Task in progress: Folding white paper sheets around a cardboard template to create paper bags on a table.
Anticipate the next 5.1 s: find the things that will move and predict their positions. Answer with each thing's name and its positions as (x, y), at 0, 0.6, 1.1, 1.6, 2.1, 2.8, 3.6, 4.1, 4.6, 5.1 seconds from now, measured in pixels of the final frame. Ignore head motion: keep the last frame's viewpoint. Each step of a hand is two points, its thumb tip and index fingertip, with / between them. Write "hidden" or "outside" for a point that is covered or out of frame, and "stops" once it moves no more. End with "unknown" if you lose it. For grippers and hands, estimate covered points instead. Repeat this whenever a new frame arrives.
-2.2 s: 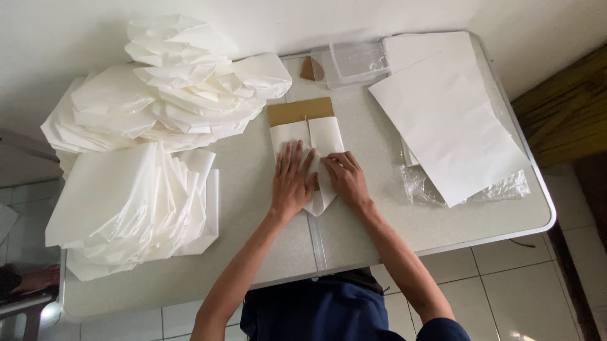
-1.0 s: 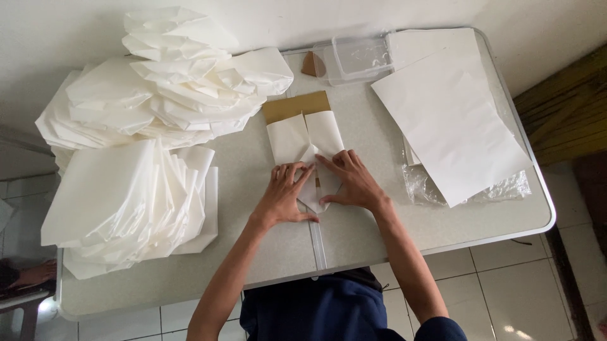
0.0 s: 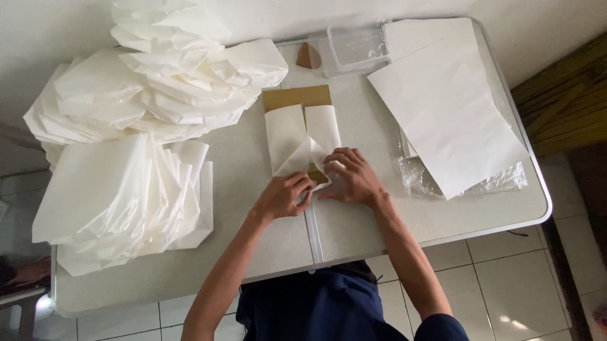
yellow-brown cardboard template: (297, 98) (302, 97) (305, 95) (311, 92) (311, 92) (305, 90) (302, 94) stops
folded white paper bag: (304, 149) (306, 147) (308, 143) (312, 144) (311, 142) (307, 136) (309, 138) (310, 139) stops
left hand: (311, 192)/(312, 190) (313, 196)/(305, 174) (309, 179)/(303, 157) (318, 145)/(317, 130) (322, 149)/(318, 146) (317, 170)/(316, 171) (310, 165)/(303, 153) (309, 175)/(309, 171) (308, 178)/(308, 180) (317, 180)/(317, 175)
right hand: (317, 193)/(323, 172) (317, 181)/(321, 181) (316, 172)/(314, 165) (316, 172)/(314, 170) (315, 171)/(313, 167) (327, 164)/(326, 154) (315, 165)/(321, 142) (319, 170)/(318, 169) (319, 179)/(318, 165) (320, 169)/(312, 148)

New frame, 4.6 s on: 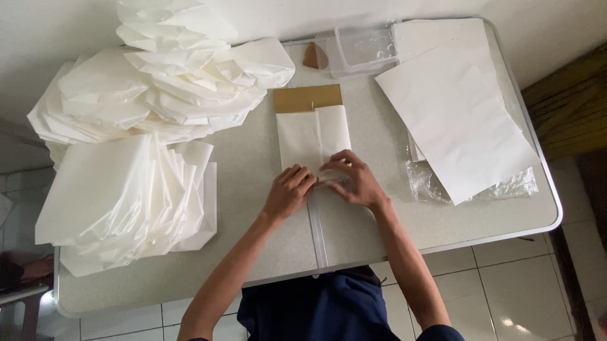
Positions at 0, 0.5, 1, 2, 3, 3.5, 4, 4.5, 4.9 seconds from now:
left hand: (312, 183)/(312, 184) (322, 185)/(321, 179) (313, 166)/(316, 138) (319, 154)/(312, 126) (312, 145)/(298, 121) (305, 143)/(297, 119) (298, 143)/(302, 128) (312, 153)/(301, 124) (308, 153)/(308, 122)
right hand: (324, 185)/(323, 170) (324, 174)/(317, 152) (322, 178)/(313, 154) (321, 175)/(316, 150) (322, 168)/(319, 152) (314, 163)/(312, 137) (325, 152)/(308, 134) (317, 161)/(305, 142) (312, 163)/(303, 142)

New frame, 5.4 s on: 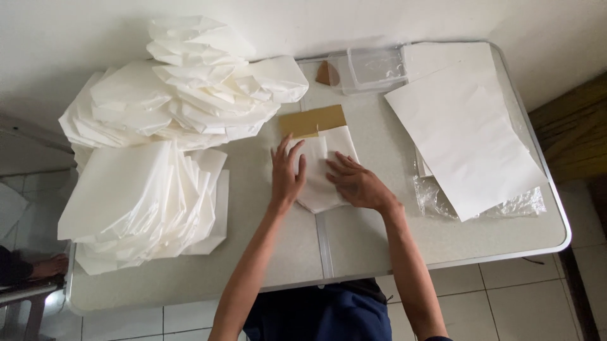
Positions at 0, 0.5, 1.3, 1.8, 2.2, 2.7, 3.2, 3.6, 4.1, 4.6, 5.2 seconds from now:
yellow-brown cardboard template: (312, 120) (300, 151) (288, 156) (275, 150) (282, 155) (283, 152) (275, 156) (277, 163) (319, 182) stops
folded white paper bag: (322, 170) (340, 184) (340, 168) (333, 153) (339, 158) (340, 154) (353, 153) (403, 138) (366, 113) (259, 30) (177, 13)
left hand: (303, 157)/(305, 140) (307, 160)/(285, 156) (306, 162)/(291, 166) (299, 153)/(289, 160) (303, 160)/(292, 162) (302, 159)/(289, 159) (269, 160)/(250, 150) (258, 162)/(224, 135) (320, 172)/(320, 165) (305, 128)/(300, 101) (276, 106)/(273, 86)
right hand: (338, 189)/(323, 177) (353, 187)/(336, 183) (340, 171)/(332, 171) (382, 149)/(401, 129) (378, 146)/(370, 167) (381, 146)/(378, 166) (393, 145)/(384, 163) (445, 155)/(427, 166) (377, 152)/(387, 146) (305, 49)/(289, 34) outside

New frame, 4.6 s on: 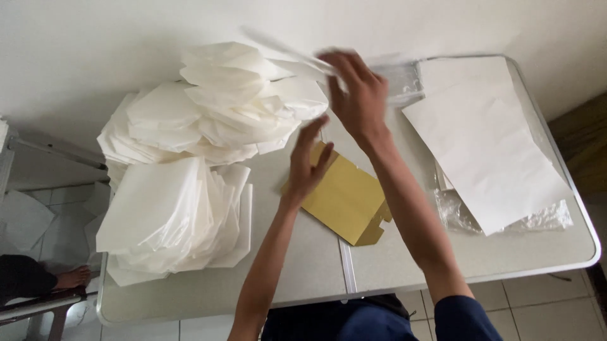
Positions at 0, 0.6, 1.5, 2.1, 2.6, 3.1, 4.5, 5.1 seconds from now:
yellow-brown cardboard template: (341, 194) (341, 194) (341, 194) (341, 194) (337, 195) (336, 200) (264, 199) (336, 183)
folded white paper bag: (292, 55) (215, 40) (328, 105) (270, 96) (285, 94) stops
white paper sheet: (485, 153) (485, 153) (485, 153) (485, 153) (491, 155) (493, 154) (381, 168) (349, 203)
left hand: (330, 143)/(326, 118) (300, 122)/(298, 104) (322, 129)/(335, 115) (296, 113)/(294, 107) (333, 168)/(317, 150) (314, 159)/(306, 161) (286, 133)/(283, 142) (338, 123)/(327, 130)
right hand: (332, 70)/(319, 58) (241, 16)/(208, 5) (365, 108)/(359, 95) (421, 143)/(427, 131) (435, 143)/(433, 143) (435, 139)/(439, 144) (345, 203)/(352, 209) (367, 164)/(357, 159)

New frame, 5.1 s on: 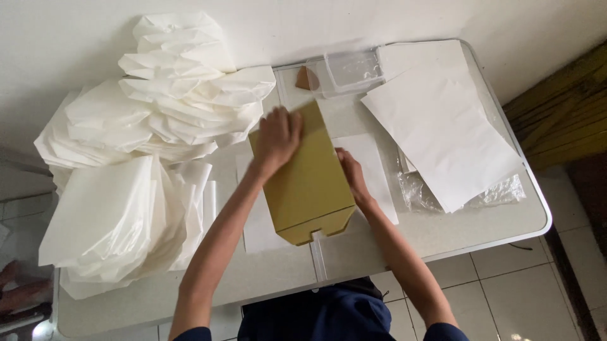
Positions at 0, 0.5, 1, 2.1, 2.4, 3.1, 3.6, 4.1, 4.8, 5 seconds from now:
yellow-brown cardboard template: (303, 175) (312, 173) (306, 165) (308, 160) stops
left hand: (301, 113)/(291, 122) (313, 159)/(301, 140) (288, 164)/(272, 141) (292, 166)/(271, 148) (298, 168)/(266, 147) (298, 166)/(270, 148) (300, 167)/(271, 149) (301, 166)/(272, 151) (320, 175)/(301, 141) (326, 193)/(318, 159)
right hand: (333, 154)/(323, 149) (343, 154)/(341, 148) (334, 145)/(335, 140) (333, 146)/(339, 141) (332, 144)/(336, 140) (334, 143)/(337, 141) stops

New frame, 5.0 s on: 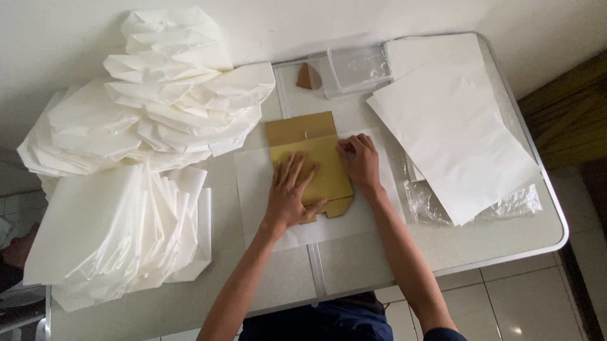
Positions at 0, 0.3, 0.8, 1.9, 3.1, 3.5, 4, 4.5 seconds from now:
left hand: (327, 202)/(318, 165) (326, 201)/(318, 164) (325, 204)/(318, 166) (323, 204)/(317, 165) (294, 185)/(295, 153) (300, 188)/(291, 153) (312, 193)/(305, 159) (312, 197)/(312, 164)
right hand: (340, 145)/(342, 144) (371, 142)/(370, 136) (365, 155)/(380, 140) (371, 151)/(383, 131) (323, 170)/(315, 159) (326, 170)/(323, 155) (324, 170)/(319, 149) (321, 171)/(320, 147)

